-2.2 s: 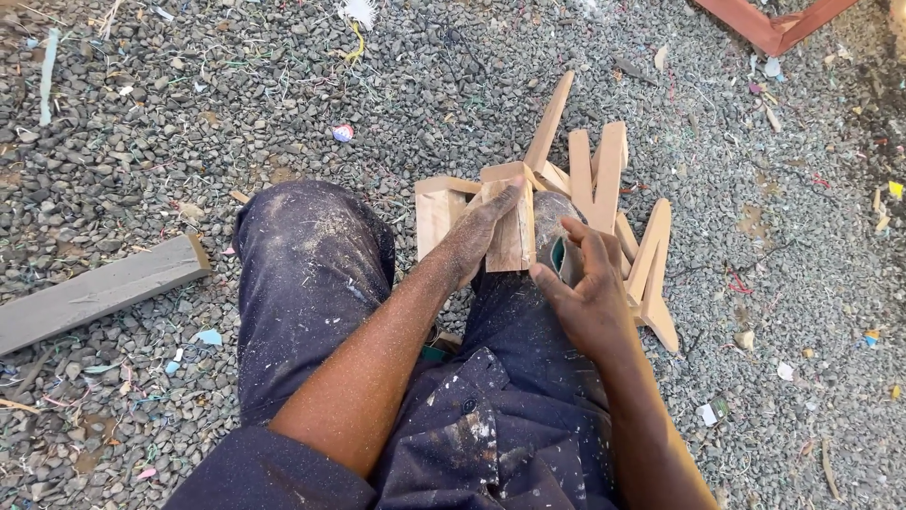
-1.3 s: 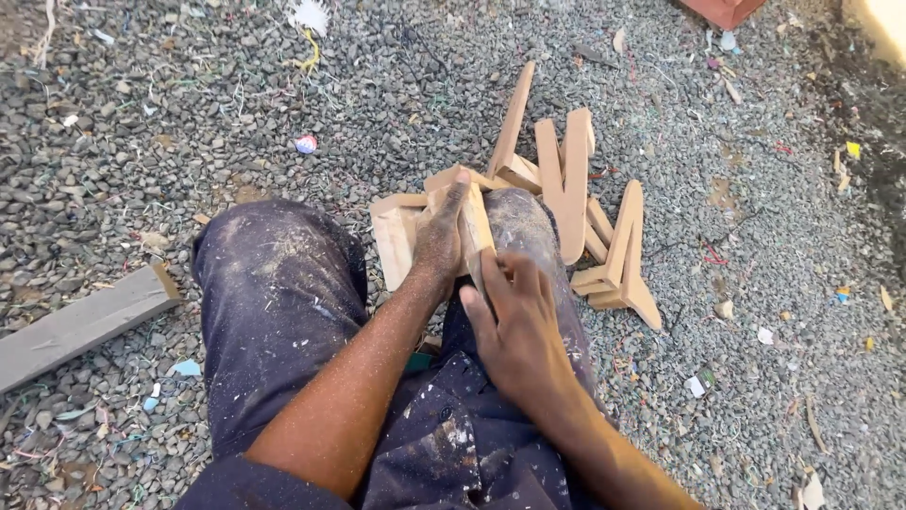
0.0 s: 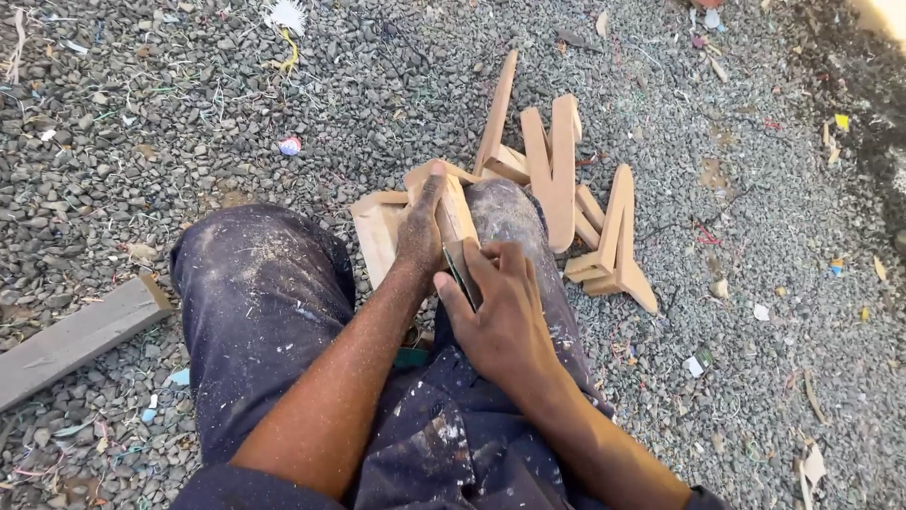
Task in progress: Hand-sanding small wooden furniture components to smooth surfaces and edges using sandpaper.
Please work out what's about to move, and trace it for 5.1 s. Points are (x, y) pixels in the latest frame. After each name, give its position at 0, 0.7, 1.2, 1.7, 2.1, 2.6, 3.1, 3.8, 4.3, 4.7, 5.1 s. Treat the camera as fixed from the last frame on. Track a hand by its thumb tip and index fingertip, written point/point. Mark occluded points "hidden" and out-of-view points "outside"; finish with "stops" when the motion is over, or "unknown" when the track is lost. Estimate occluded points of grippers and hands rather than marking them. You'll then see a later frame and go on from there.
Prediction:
V-shaped wooden leg piece with end blocks: (449, 201) (446, 199) (446, 198) (447, 196) (449, 195) (449, 192) (454, 171) (485, 172) (493, 175) stops
folded green-backed sandpaper: (462, 269) (463, 250) (465, 268) (465, 261) (463, 265) (521, 253) (541, 266) (525, 244) (507, 268) (493, 258) (491, 235)
left hand: (445, 157)/(438, 180) (439, 160)/(433, 181) (448, 151)/(435, 176) (460, 145)/(442, 179) (453, 158)/(439, 184) (439, 161)/(427, 183) (425, 163)/(447, 173) (411, 168)/(469, 176) (426, 174)/(477, 182) (409, 168)/(473, 180) (411, 176)/(453, 174)
right hand: (436, 280)/(466, 244) (442, 255)/(468, 225) (448, 280)/(469, 248) (437, 265)/(465, 246) (459, 263)/(481, 241) (497, 249)/(505, 229) (529, 242)/(546, 217) (511, 243)/(547, 177) (489, 279)/(515, 226) (454, 277)/(497, 222) (470, 248)/(490, 202)

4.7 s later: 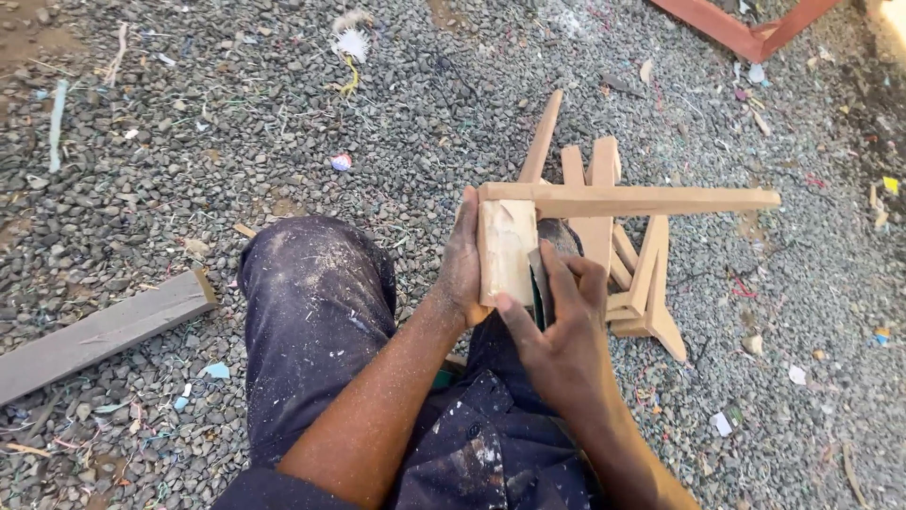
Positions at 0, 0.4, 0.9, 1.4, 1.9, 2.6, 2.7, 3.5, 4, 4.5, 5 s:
V-shaped wooden leg piece with end blocks: (545, 200) (541, 201) (527, 200) (547, 202) (523, 204) (545, 185) (542, 181) (547, 179) (552, 184) (550, 187) (538, 185)
folded green-backed sandpaper: (539, 285) (539, 263) (508, 279) (533, 247) (536, 251) (510, 258) (513, 258) (498, 300) (484, 288) (476, 253) (482, 299)
left hand: (464, 194)/(522, 208) (463, 200)/(502, 201) (445, 189)/(512, 200) (458, 194)/(518, 214) (499, 206)/(510, 233) (434, 203)/(453, 223) (432, 198)/(467, 214) (426, 209)/(443, 207) (429, 201)/(450, 219) (451, 215)/(481, 233) (426, 208)/(450, 214)
right hand: (501, 300)/(545, 250) (518, 273)/(539, 231) (481, 296)/(513, 248) (505, 257)/(537, 217) (510, 257)/(542, 215) (502, 269)/(500, 219) (509, 266)/(502, 220) (495, 334)/(493, 277) (475, 309)/(487, 260) (462, 272)/(482, 225) (465, 329)/(485, 276)

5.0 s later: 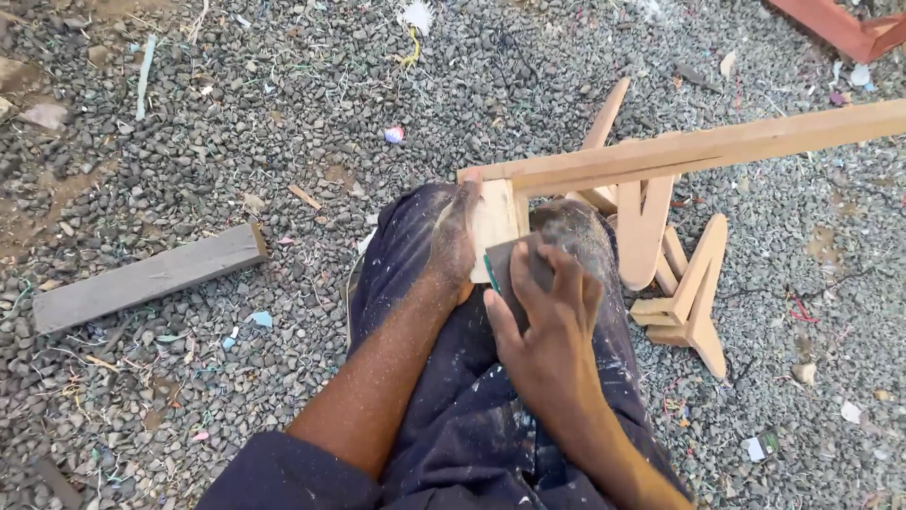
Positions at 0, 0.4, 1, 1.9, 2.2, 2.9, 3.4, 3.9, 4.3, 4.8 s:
V-shaped wooden leg piece with end blocks: (583, 169) (581, 171) (588, 179) (593, 181) (594, 179) (604, 177) (606, 172) (612, 172) (608, 171) (613, 178)
folded green-backed sandpaper: (508, 269) (498, 202) (507, 274) (506, 214) (504, 240) (552, 275) (530, 263) (529, 231) (525, 214) (532, 237)
left hand: (467, 178)/(491, 190) (476, 165)/(490, 176) (473, 174)/(493, 192) (479, 174)/(493, 193) (476, 174)/(494, 192) (482, 167)/(501, 191) (467, 168)/(483, 212) (466, 172)/(484, 211) (473, 161)/(479, 194) (471, 165)/(486, 206)
right hand: (487, 295)/(514, 248) (490, 216)/(510, 187) (480, 289)/(512, 252) (483, 223)/(518, 194) (480, 255)/(512, 223) (554, 240)/(537, 219) (531, 278)/(534, 233) (532, 239)/(517, 221) (528, 219)/(511, 226) (518, 257)/(518, 257)

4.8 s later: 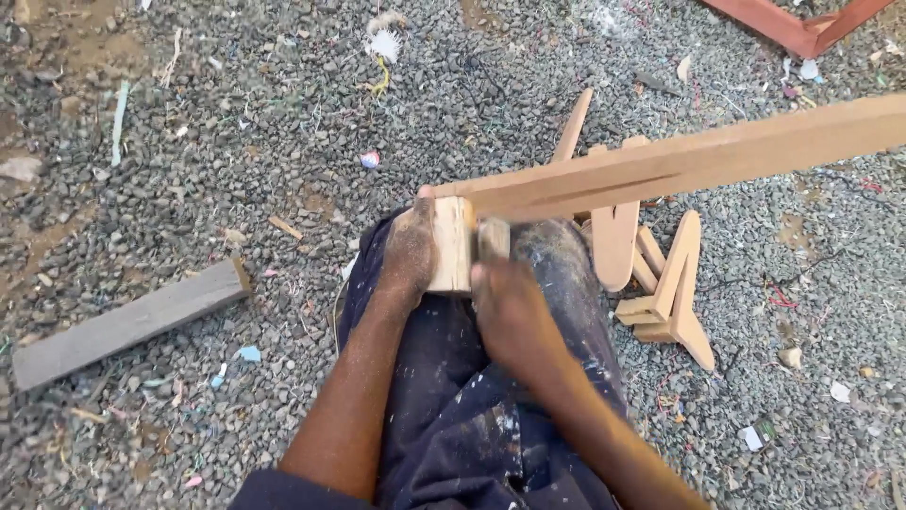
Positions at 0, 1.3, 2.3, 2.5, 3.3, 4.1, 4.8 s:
V-shaped wooden leg piece with end blocks: (563, 186) (565, 194) (554, 195) (546, 182) stops
folded green-backed sandpaper: (486, 252) (489, 284) (467, 304) (471, 285) (472, 288) (535, 279) (503, 295)
left hand: (425, 188)/(448, 225) (433, 189)/(444, 224) (463, 196)/(456, 231) (448, 188)/(446, 222) (443, 189)/(450, 229) (451, 186)/(444, 219) (474, 204)/(456, 224)
right hand: (474, 273)/(476, 273) (501, 266)/(483, 278) (480, 349)/(476, 294) (479, 325)/(481, 273) (470, 333)/(478, 278) (536, 290)/(541, 256) (512, 288)/(505, 256)

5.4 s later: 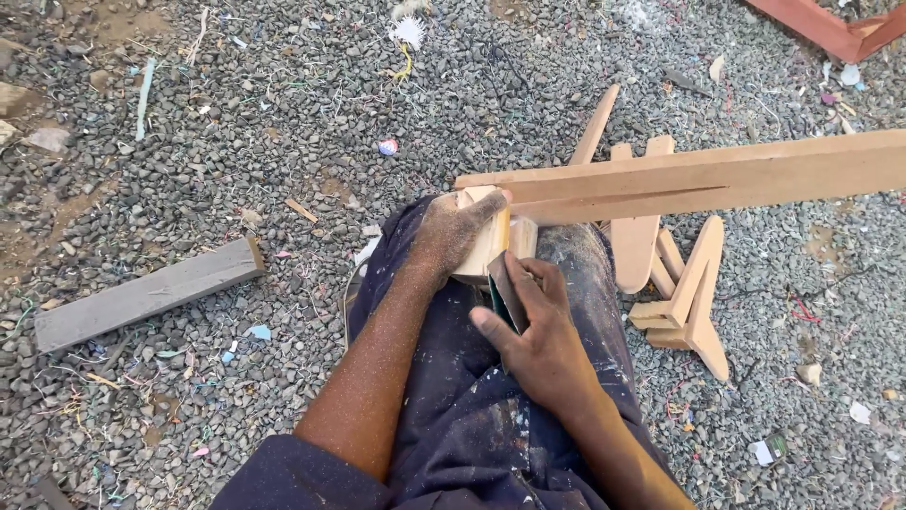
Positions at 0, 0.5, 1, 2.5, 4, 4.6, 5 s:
folded green-backed sandpaper: (505, 293) (509, 240) (514, 287) (504, 283) (527, 252) (511, 266) (510, 269)
left hand: (505, 203)/(492, 218) (510, 199)/(496, 214) (509, 197)/(496, 214) (494, 176)/(487, 214) (494, 183)/(492, 222) (490, 177)/(493, 224) (486, 177)/(491, 214)
right hand: (471, 307)/(507, 253) (511, 248)/(502, 210) (503, 298)/(503, 268) (483, 287)/(504, 260) (542, 219)/(517, 257) (507, 271)/(506, 264) (505, 274)/(508, 257)

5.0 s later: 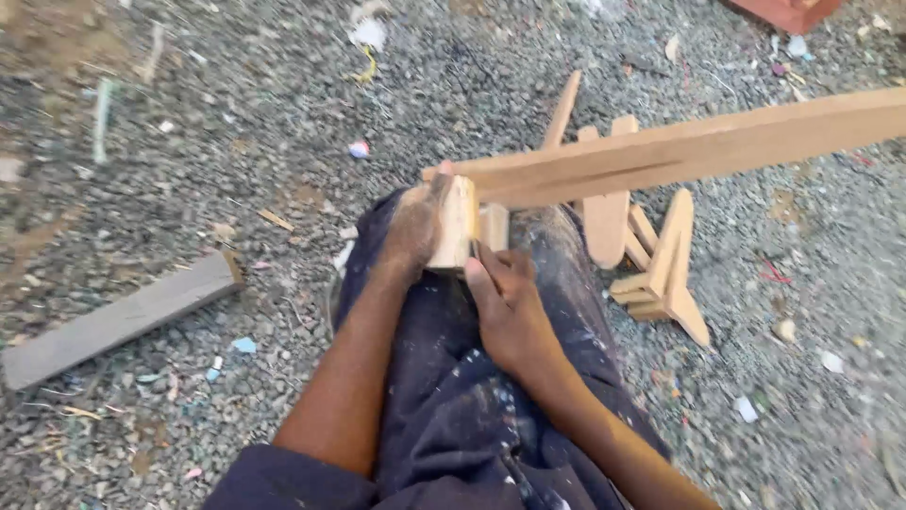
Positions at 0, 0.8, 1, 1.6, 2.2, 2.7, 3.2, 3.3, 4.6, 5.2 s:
folded green-backed sandpaper: (476, 255) (468, 215) (469, 213) (467, 221) (496, 245) (516, 233) stops
left hand: (444, 167)/(455, 205) (448, 160)/(449, 203) (444, 158)/(449, 200) (452, 162)/(448, 201) (462, 176)/(456, 203) (493, 217)/(487, 205) (444, 198)/(472, 200) (450, 205)/(472, 203) (456, 224)/(474, 199) (449, 212)/(470, 201)
right hand: (469, 260)/(474, 245) (469, 219)/(465, 212) (472, 216)/(463, 216) (462, 222)/(469, 218) (499, 255)/(481, 246) (510, 244)/(506, 222) (510, 247)/(509, 223) stops

